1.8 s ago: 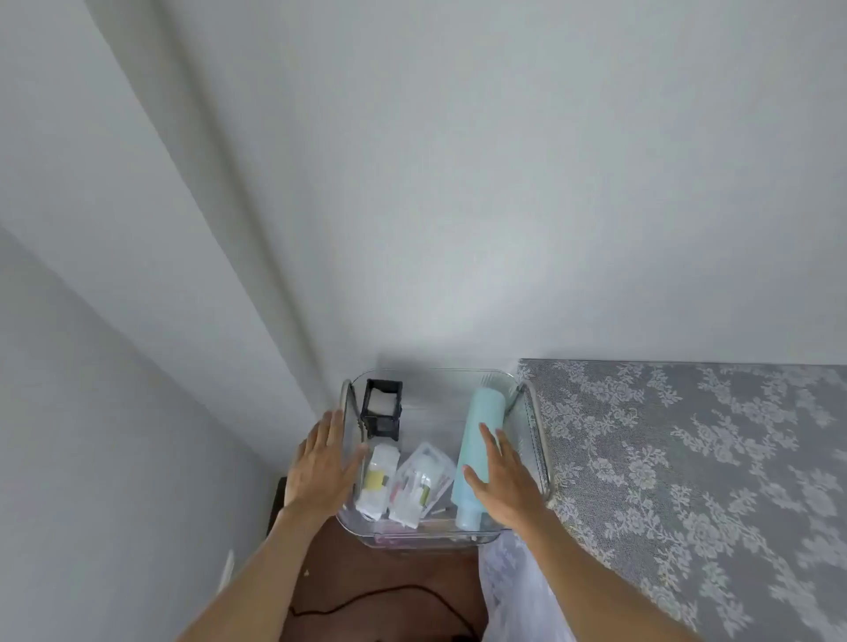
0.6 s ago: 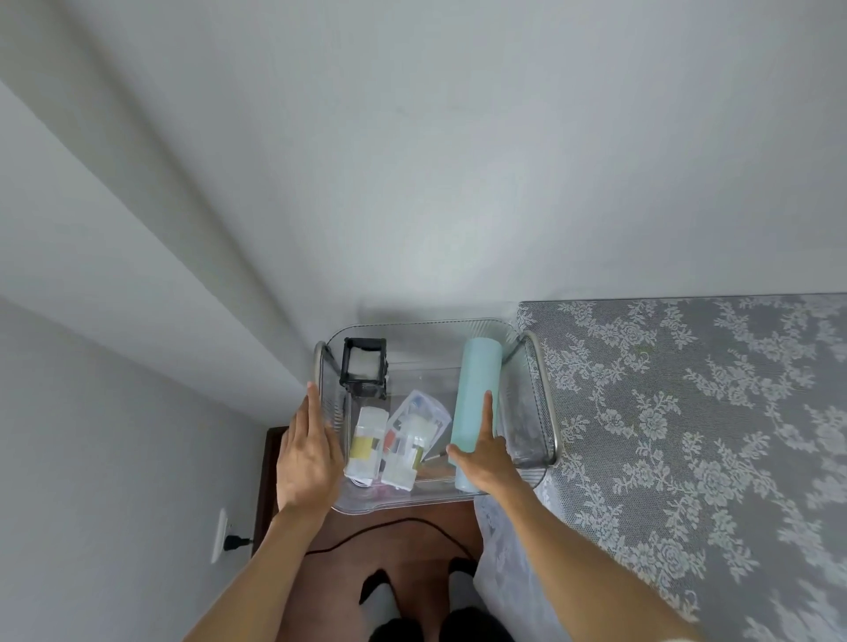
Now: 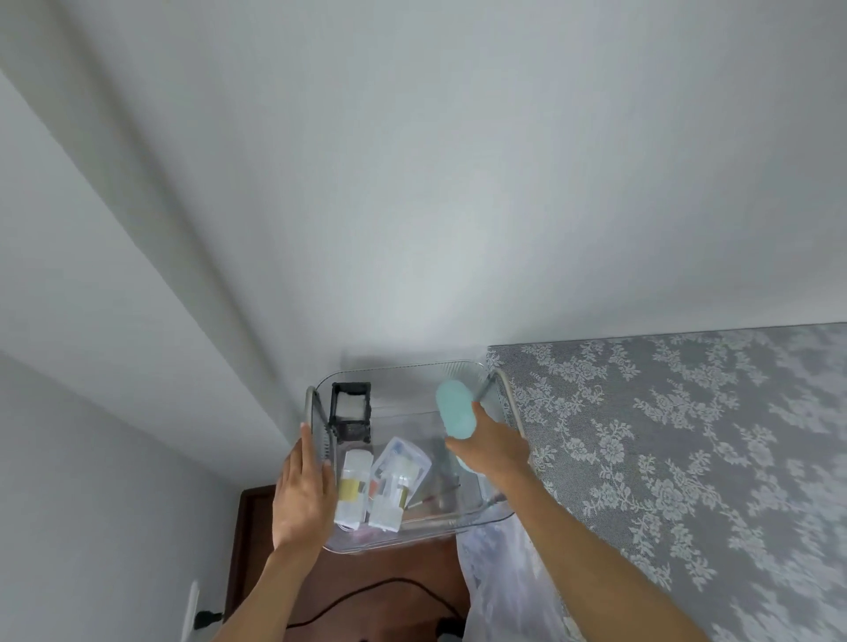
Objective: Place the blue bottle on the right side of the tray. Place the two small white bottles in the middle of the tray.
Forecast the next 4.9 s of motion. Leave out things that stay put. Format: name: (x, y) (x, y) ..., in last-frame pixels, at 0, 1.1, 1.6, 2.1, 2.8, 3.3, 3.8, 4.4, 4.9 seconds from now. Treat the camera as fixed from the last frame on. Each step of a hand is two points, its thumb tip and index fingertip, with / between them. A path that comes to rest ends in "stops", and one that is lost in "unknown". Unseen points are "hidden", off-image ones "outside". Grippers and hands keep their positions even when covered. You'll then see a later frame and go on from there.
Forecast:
light blue bottle: (458, 413) (445, 387) (459, 383) (472, 384) stops
small white bottle with yellow label: (353, 486) (353, 486) (353, 486) (353, 486) (358, 466) (361, 464) (365, 459) (400, 417) (403, 405)
small white bottle: (393, 492) (393, 492) (393, 492) (393, 492) (391, 487) (389, 489) (400, 465) (432, 411) (430, 402)
left hand: (325, 465)/(302, 427) (328, 460)/(300, 418) (333, 460)/(306, 421) (338, 455)/(308, 420) (366, 462)/(348, 460) (375, 455)/(348, 460) (375, 460)/(358, 455) (410, 422)/(386, 403) (410, 408)/(390, 396)
right hand: (447, 436)/(475, 398) (440, 390)/(450, 337) (455, 388)/(471, 333) (470, 396)/(494, 336) (408, 457)/(417, 470) (387, 459)/(412, 482) (388, 470)/(409, 459) (421, 416)/(434, 398) (426, 402)/(433, 392)

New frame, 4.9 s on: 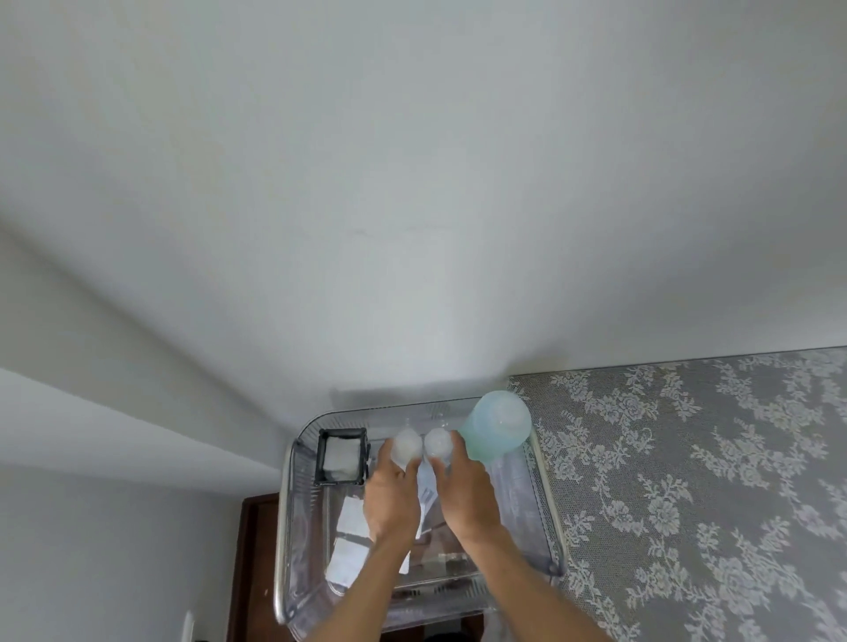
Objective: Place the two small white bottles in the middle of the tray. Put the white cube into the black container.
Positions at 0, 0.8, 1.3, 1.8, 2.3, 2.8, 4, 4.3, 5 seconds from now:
white square pad: (352, 516) (352, 516) (352, 516) (354, 508) (358, 514) (365, 521) (335, 467) hidden hidden
white square pad: (413, 520) (413, 520) (413, 520) (403, 515) (400, 517) (409, 515) (386, 472) (345, 448) (340, 454)
left hand: (413, 458)/(389, 439) (417, 450)/(389, 428) (386, 506)/(379, 489) (360, 522)/(357, 507) (351, 528)/(356, 524) (354, 532)/(362, 533) (310, 473)/(310, 448) (291, 506)/(278, 461) (286, 504)/(277, 460)
right hand: (432, 454)/(442, 438) (445, 452)/(453, 419) (427, 508)/(429, 492) (407, 525)/(408, 503) (410, 518)/(408, 509) (418, 524)/(416, 512) (396, 482)/(393, 470) (354, 453)/(353, 446) (352, 475)/(349, 460)

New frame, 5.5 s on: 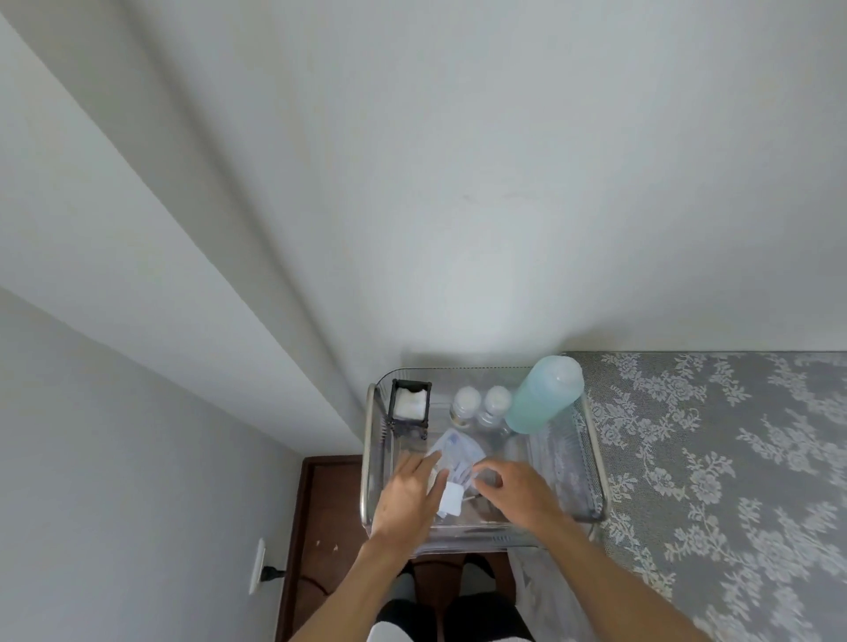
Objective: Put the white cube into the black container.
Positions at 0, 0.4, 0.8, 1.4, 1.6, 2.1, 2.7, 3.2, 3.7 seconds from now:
white square pad: (414, 496) (418, 493) (419, 498) (426, 479) (428, 478) (435, 477) (418, 403) (416, 406) hidden
white square pad: (451, 499) (447, 496) (446, 497) (454, 483) (454, 482) (462, 474) (465, 469) (465, 453) (404, 400)
left hand: (443, 467)/(440, 451) (410, 498)/(414, 486) (404, 507)/(407, 493) (410, 487)/(421, 468) (417, 480)/(422, 473) (417, 489)/(426, 481) (395, 423)/(402, 406) (408, 412)/(405, 402) (374, 434)/(362, 404)
right hand: (473, 480)/(471, 472) (462, 496)/(460, 481) (450, 504)/(448, 488) (462, 487)/(460, 475) (462, 484)/(461, 475) (473, 476)/(469, 471) (477, 478)/(471, 469) (480, 462)/(475, 451) (415, 403)/(412, 399)

